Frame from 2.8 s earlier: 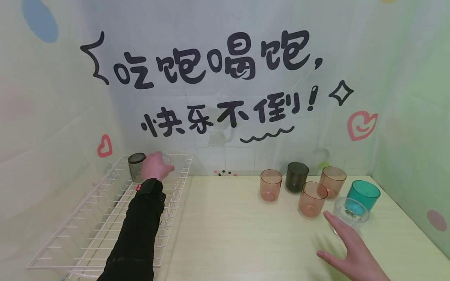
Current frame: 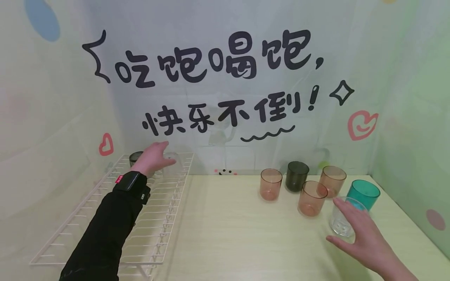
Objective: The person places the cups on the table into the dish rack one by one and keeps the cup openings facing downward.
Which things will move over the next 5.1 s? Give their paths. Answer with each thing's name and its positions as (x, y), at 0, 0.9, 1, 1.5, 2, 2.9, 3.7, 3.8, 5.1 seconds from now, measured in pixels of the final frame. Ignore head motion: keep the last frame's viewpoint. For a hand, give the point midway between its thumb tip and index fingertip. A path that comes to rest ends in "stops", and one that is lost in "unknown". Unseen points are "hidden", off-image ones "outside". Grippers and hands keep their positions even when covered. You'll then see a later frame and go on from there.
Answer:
clear faceted glass: (345, 217) (345, 217) (345, 217) (345, 217) (345, 217) (345, 217) (345, 217) (345, 217) (326, 219)
left hand: (171, 151) (180, 156) (180, 157) (182, 163) (187, 170) (195, 179) (200, 183) unknown

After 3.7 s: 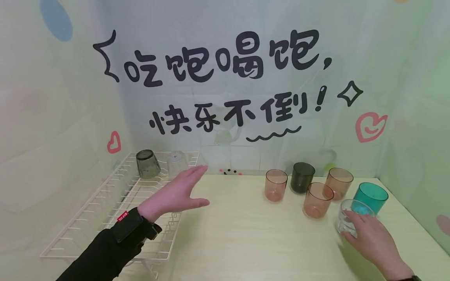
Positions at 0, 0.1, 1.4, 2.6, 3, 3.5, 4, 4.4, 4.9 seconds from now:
clear faceted glass: (352, 219) (352, 219) (333, 220) (300, 201) (292, 196) (286, 190) (282, 185) (275, 184) (272, 183)
right hand: (335, 220) (336, 220) (327, 223) (299, 210) (291, 206) (283, 202) (281, 197) (277, 194) (278, 191)

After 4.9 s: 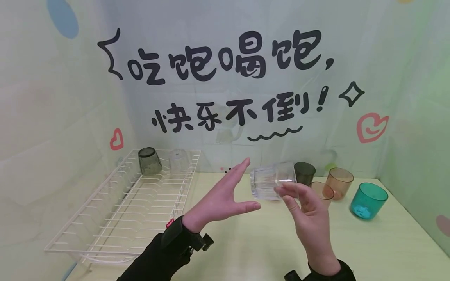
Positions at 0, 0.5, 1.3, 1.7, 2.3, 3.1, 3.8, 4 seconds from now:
clear faceted glass: (274, 182) (271, 183) (268, 182) (267, 182) (265, 181) (257, 178) (244, 174) (239, 173)
left hand: (250, 179) (254, 179) (252, 178) (251, 178) (249, 177) (241, 174) (228, 171) (224, 170)
right hand: (279, 189) (277, 191) (274, 190) (274, 190) (270, 190) (273, 192) (278, 193) (280, 193)

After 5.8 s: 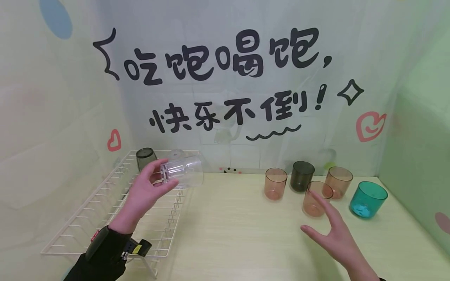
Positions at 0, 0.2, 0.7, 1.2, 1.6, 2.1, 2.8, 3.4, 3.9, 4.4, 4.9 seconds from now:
clear faceted glass: (183, 173) (179, 172) (171, 170) (162, 169) (156, 172) (151, 175) (138, 177) (134, 176) stops
left hand: (172, 170) (170, 169) (164, 166) (160, 165) (153, 165) (148, 169) (137, 172) stops
right hand: (300, 206) (302, 207) (310, 209) (313, 211) (321, 213) (326, 214) (329, 214) (332, 212) (335, 210) (336, 209) (338, 205)

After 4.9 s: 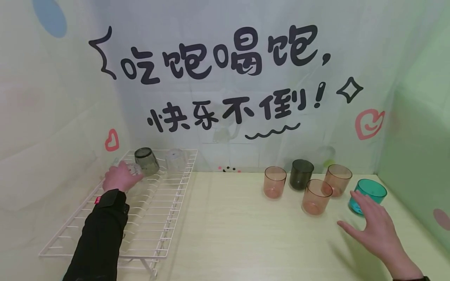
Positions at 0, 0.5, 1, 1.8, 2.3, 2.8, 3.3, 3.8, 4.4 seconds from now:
left hand: (135, 170) (135, 166) (138, 165) (146, 163) (155, 163) (168, 167) (177, 170) (185, 175) (190, 179)
right hand: (337, 204) (336, 203) (335, 203) (326, 200) (320, 198) (313, 196) (307, 194) stops

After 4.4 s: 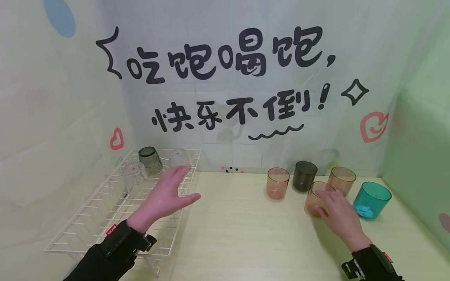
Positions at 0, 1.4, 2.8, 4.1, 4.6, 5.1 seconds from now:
pink translucent cup: (319, 199) (309, 202) (282, 189) (268, 183) (263, 185) (262, 187)
left hand: (193, 178) (209, 182) (222, 179) (241, 180) (243, 181) (244, 183)
right hand: (310, 198) (303, 206) (282, 198) (272, 192) (271, 196) (270, 197)

